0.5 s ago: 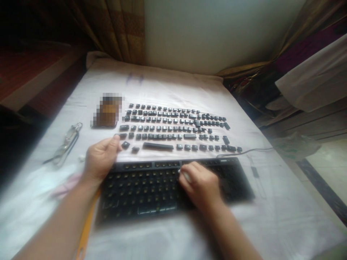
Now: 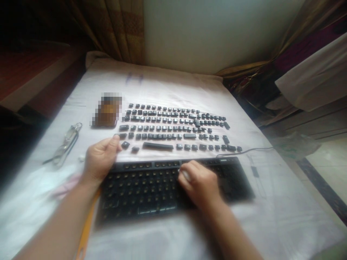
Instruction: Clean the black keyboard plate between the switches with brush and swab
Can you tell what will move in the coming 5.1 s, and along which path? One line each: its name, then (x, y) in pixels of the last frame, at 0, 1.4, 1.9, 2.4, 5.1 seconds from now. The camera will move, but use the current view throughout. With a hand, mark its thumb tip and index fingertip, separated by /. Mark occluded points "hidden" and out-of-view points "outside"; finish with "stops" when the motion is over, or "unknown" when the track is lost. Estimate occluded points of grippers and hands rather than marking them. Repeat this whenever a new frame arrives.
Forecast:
white cleaning wipe: (185, 175) (188, 171) (188, 171) (193, 176) (199, 176)
right hand: (184, 169)/(181, 173) (192, 172)/(186, 172) (191, 171)/(187, 174) (190, 170)/(186, 174) (196, 170)/(192, 172)

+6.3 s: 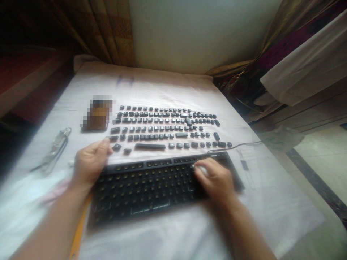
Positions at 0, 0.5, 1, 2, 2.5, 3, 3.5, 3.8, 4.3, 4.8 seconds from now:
white cleaning wipe: (202, 170) (198, 170) (214, 173) (211, 213) (208, 224) (188, 213) (204, 210) (213, 209) (212, 181) (197, 178)
right hand: (199, 166)/(195, 168) (195, 166)/(192, 168) (204, 168)/(203, 171) (199, 211)/(201, 211) (202, 220)/(190, 213) (189, 213)/(188, 213) (198, 214)/(190, 212) (203, 204)/(201, 209) (208, 177)/(203, 178) (196, 172)/(191, 176)

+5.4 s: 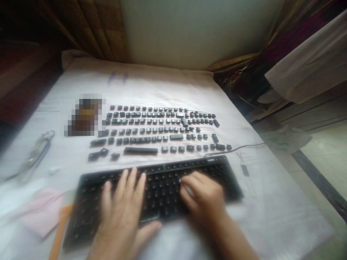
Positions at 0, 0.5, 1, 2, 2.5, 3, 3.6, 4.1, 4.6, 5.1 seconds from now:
white cleaning wipe: (188, 188) (194, 188) (202, 192) (198, 190) (197, 190) (197, 191) (199, 191) (194, 196) stops
right hand: (186, 182)/(181, 186) (192, 181)/(186, 184) (199, 185)/(194, 187) (196, 184)/(190, 186) (195, 184)/(190, 187) (196, 185)/(190, 188) (197, 184)/(191, 187) (192, 190)/(188, 194) (190, 188)/(186, 193) (190, 188)/(185, 193)

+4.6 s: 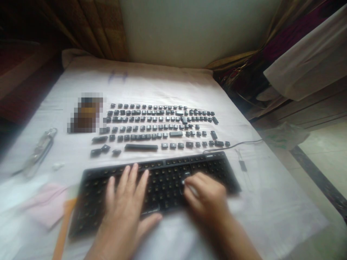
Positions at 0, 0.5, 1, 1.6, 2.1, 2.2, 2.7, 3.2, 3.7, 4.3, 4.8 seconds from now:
white cleaning wipe: (192, 188) (191, 189) (191, 189) (193, 189) (186, 191) (186, 191) (185, 190) (185, 190) (184, 190) (191, 184) (182, 183)
right hand: (189, 182)/(185, 187) (189, 182)/(184, 187) (188, 182)/(184, 187) (190, 183)/(186, 187) (185, 186)/(180, 190) (185, 185)/(179, 190) (183, 184)/(179, 190) (182, 184)/(178, 190) (182, 185)/(178, 191) (189, 178)/(185, 182) (181, 177)/(177, 182)

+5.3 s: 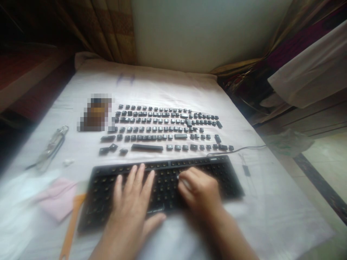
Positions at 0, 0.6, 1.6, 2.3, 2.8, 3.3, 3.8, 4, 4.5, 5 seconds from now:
white cleaning wipe: (186, 183) (186, 183) (216, 176) (194, 171) (184, 175) (183, 175) (183, 175) (183, 174) (184, 174) (184, 183)
left hand: (157, 203)/(153, 173) (158, 205)/(153, 174) (173, 215)/(180, 197) (180, 233)/(187, 215) (179, 228)/(186, 216) (180, 229)/(187, 219) (180, 228)/(186, 218) (181, 229)/(187, 218) (180, 229)/(187, 220) (179, 230)/(186, 223)
right hand: (184, 178)/(180, 182) (184, 178)/(181, 183) (211, 173)/(207, 172) (188, 170)/(184, 172) (181, 171)/(178, 175) (180, 171)/(177, 175) (180, 172)/(177, 175) (180, 172)/(176, 175) (181, 171)/(177, 174) (180, 178)/(178, 184)

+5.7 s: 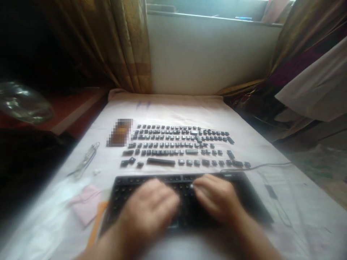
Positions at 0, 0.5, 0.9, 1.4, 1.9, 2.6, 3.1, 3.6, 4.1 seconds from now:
white cleaning wipe: (200, 188) (209, 184) (211, 186) (227, 188) stops
smartphone: (120, 134) (121, 129) (118, 129) (114, 149) (126, 161) (124, 161) (105, 150) (115, 157) (115, 164)
left hand: (165, 198)/(171, 190) (130, 136)/(116, 129) (122, 126)/(119, 124) (105, 151)/(121, 145) (113, 168)/(136, 160) (111, 166)/(133, 157) (96, 151)/(111, 145) (105, 159)/(118, 154) (105, 168)/(120, 163)
right hand: (198, 186)/(194, 191) (212, 182)/(211, 184) (219, 178)/(213, 175) (186, 192)/(177, 184) (135, 215)/(134, 187) (151, 200)/(152, 176) (192, 186)/(189, 169) (153, 201)/(145, 183) (126, 210)/(130, 180)

